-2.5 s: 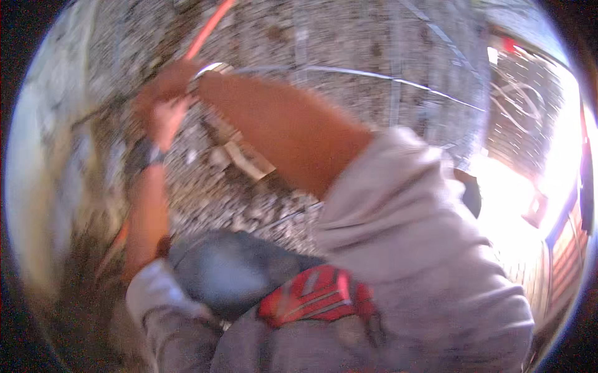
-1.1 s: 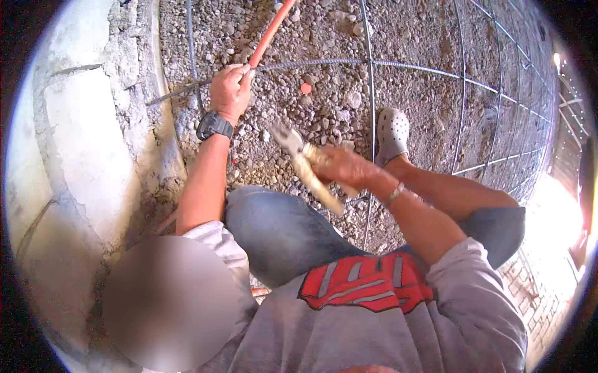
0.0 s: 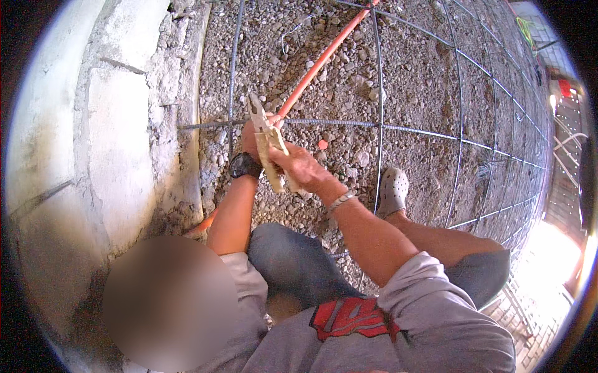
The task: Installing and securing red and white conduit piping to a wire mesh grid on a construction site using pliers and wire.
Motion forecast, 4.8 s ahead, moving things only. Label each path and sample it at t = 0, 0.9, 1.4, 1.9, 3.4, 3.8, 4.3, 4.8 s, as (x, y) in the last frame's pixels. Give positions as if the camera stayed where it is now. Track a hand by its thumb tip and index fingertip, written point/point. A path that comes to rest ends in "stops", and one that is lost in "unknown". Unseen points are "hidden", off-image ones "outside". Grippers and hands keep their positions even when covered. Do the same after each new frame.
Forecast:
pliers with cream handles: (266, 138) (318, 146) (313, 144) (312, 152) (307, 104) (292, 96) stops
right hand: (273, 154)/(275, 158) (324, 163)/(335, 166) (315, 157)/(332, 158) (315, 166)/(326, 171) (336, 97)/(331, 88) (319, 89)/(304, 72) (317, 92)/(300, 77) (329, 94)/(315, 81)

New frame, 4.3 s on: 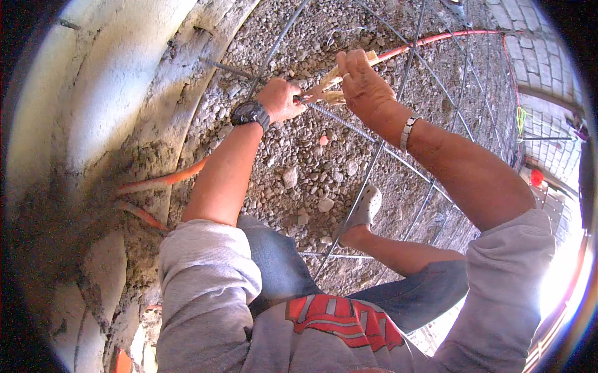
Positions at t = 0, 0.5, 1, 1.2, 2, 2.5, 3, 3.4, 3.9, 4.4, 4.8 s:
pliers with cream handles: (334, 86) (333, 87) (331, 86) (332, 85) (328, 91) (319, 91) (340, 106) (372, 118) (348, 104) (342, 96) (339, 101)
left hand: (301, 106)/(296, 99) (301, 105)/(296, 100) (301, 106)/(294, 101) (301, 106)/(295, 100) (297, 101)/(297, 96) (300, 100)/(298, 91) (299, 101)/(301, 86) (302, 97)/(302, 87) (305, 106)/(306, 117) (312, 103)/(317, 110) (314, 104)/(318, 111)
right hand: (358, 91)/(349, 71) (365, 97)/(356, 81) (362, 96)/(358, 81) (361, 94)/(351, 76) (354, 105)/(351, 95) (352, 105)/(351, 98) (355, 118)/(363, 117) (380, 137)/(386, 135) (373, 117)/(373, 111) (370, 105)/(368, 97) (373, 109)/(368, 102)

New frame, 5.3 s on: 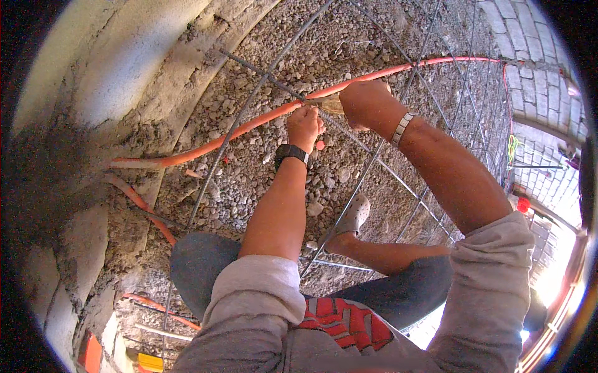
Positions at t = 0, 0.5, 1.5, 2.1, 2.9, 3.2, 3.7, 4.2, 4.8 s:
pliers with cream handles: (333, 105) (335, 126) (346, 115) (332, 132) (320, 155) (339, 152) (338, 130) (336, 121) (343, 118)
left hand: (315, 108)/(318, 119) (304, 109)/(299, 110) (294, 105)/(290, 106) (301, 97)/(290, 101) (306, 90)/(295, 98) (308, 110)/(298, 113) (308, 111)/(295, 110) stops
right hand: (364, 117)/(364, 110) (336, 135)/(344, 143) (344, 107)/(345, 125) (335, 133)/(329, 149) (324, 166)/(311, 174) (335, 179)/(332, 178) (353, 151)/(352, 147) (351, 142)/(355, 139) (351, 134)/(360, 132)

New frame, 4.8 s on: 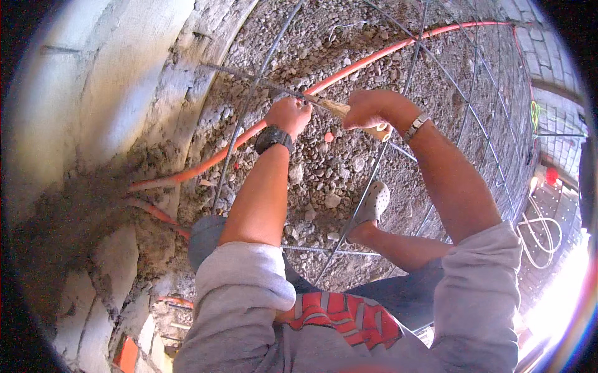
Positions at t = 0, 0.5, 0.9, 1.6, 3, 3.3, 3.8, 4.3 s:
pliers with cream handles: (340, 111) (333, 113) (320, 135) (282, 134) (517, 229) (526, 229) (457, 174) (433, 210)
bent lengths of thin tie wire: hidden hidden hidden hidden hidden (312, 157) (318, 179) (308, 257)
left hand: (308, 106)/(296, 105) (308, 107)/(296, 108) (304, 75)/(280, 77) (302, 101)/(280, 88) (327, 208)/(321, 192) (318, 165)/(307, 156) (324, 186)/(311, 179) (322, 265)/(300, 261)
right hand: (350, 126)/(361, 122) (350, 134)/(361, 132) (314, 143)/(321, 152) (271, 143)/(263, 153) (512, 240)/(499, 234) (521, 247)/(506, 240) (461, 211)/(457, 200) (428, 233)/(419, 234)

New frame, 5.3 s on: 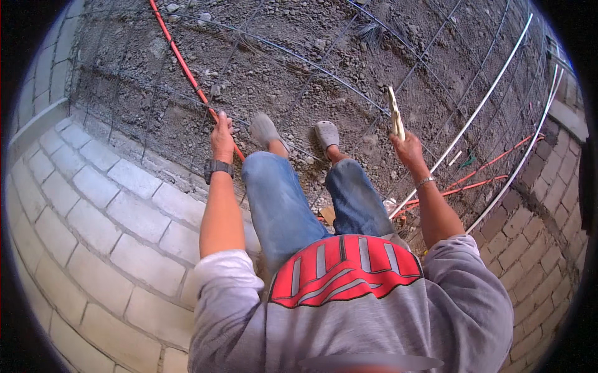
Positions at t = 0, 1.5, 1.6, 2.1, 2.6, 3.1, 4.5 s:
pliers with cream handles: (396, 117) (273, 100) (294, 111) (405, 211) (316, 220) (278, 223) (280, 204)
bent lengths of thin tie wire: (221, 107) (242, 35) (237, 31) (209, 3) (261, 14) (302, 5) (299, 12)
left hand: (222, 116)/(231, 120) (243, 47)/(252, 49) (239, 35)/(249, 36) (199, 15)/(194, 21) (233, 26)/(220, 25) outside (285, 3)/(264, 1)
right hand: (392, 138)/(397, 138) (282, 120)/(286, 116) (308, 134)/(312, 128) (393, 216)/(390, 219) (306, 226)/(301, 229) (266, 224)/(259, 227) (267, 203)/(262, 206)

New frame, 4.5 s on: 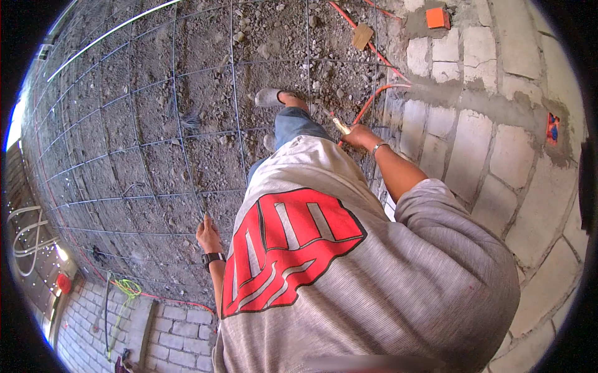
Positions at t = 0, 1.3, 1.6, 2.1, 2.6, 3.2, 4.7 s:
pliers with cream handles: (340, 125) (336, 100) (324, 72) (324, 28) (325, 38) outside hidden
bent lengths of thin tie wire: (205, 205) (213, 210) (211, 209) (196, 195) (164, 156) (84, 106) hidden
left hand: (205, 215)/(210, 224) (215, 215)/(223, 221) (222, 212)/(230, 219) (204, 200)/(214, 201) (168, 163)/(176, 169) (91, 112)/(94, 113) unknown
right hand: (340, 140)/(350, 138) (336, 112)/(349, 108) (327, 83)/(337, 81) (322, 37)/(335, 35) (324, 46)/(337, 46) outside unknown

